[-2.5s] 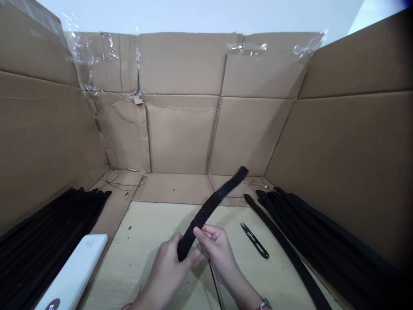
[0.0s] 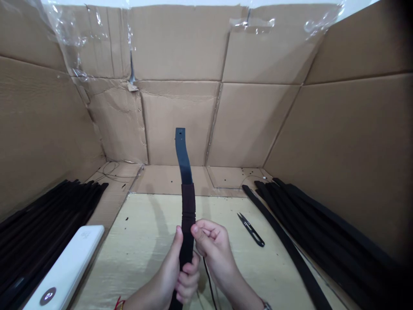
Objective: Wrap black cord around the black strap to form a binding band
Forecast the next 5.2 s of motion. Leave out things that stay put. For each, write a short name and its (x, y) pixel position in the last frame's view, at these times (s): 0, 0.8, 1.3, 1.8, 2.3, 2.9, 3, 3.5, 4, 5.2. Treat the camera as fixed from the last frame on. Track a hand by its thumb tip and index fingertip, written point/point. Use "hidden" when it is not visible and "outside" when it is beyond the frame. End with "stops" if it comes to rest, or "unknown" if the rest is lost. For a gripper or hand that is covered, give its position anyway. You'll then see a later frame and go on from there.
black strap with dark fabric sleeve: (188, 217) (187, 220) (187, 218) (180, 221) (196, 214) (194, 216) (196, 213) (200, 213) (198, 215) (197, 215)
thin black cord: (210, 284) (208, 283) (206, 275) (201, 277) (211, 272) (214, 273) (216, 272) (216, 275) (211, 275) (210, 277)
left hand: (173, 223)/(186, 267) (170, 223)/(182, 269) (179, 220)/(185, 258) (177, 220)/(175, 256) (194, 230)/(188, 245) (187, 224)/(188, 246) (192, 226)/(189, 241) (191, 229)/(192, 247) (191, 227)/(184, 244) (197, 244)/(189, 251)
right hand: (192, 223)/(193, 236) (188, 227)/(190, 241) (189, 222)/(191, 235) (185, 223)/(182, 235) (193, 217)/(189, 221) (193, 217)/(196, 231) (195, 215)/(195, 226) (192, 219)/(191, 222) (194, 216)/(189, 218) (195, 220)/(187, 226)

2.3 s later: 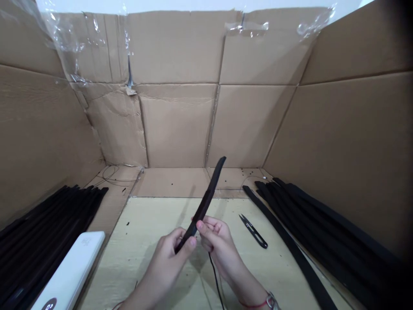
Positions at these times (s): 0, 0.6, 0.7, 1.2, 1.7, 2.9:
left hand: (196, 234)/(191, 249) (190, 228)/(191, 251) (194, 230)/(192, 245) (194, 234)/(195, 251) (193, 231)/(187, 248) (200, 248)/(192, 255)
right hand: (195, 221)/(191, 224) (195, 221)/(199, 235) (197, 219)/(197, 230) (194, 223)/(193, 226) (196, 220)/(191, 221) (197, 224)/(190, 230)

